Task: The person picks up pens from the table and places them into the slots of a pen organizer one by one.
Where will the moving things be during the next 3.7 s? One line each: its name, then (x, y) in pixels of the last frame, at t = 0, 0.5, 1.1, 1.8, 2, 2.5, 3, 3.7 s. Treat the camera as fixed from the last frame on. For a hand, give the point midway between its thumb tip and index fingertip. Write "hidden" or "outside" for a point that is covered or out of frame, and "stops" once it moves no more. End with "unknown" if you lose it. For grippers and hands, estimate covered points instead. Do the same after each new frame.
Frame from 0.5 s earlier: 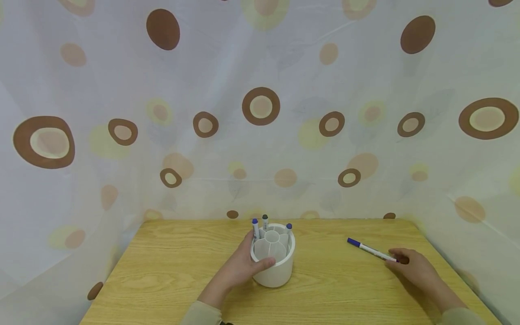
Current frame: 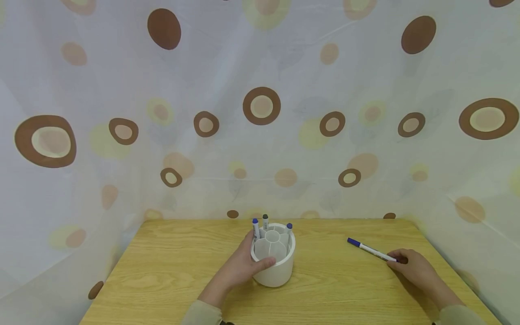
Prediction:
white marker with blue cap: (373, 251) (373, 250) (360, 240) (343, 229) (340, 228) (331, 228) (320, 235) (309, 238)
right hand: (388, 255) (387, 253) (375, 243) (362, 235) (360, 233) (353, 232) (342, 235) (329, 235)

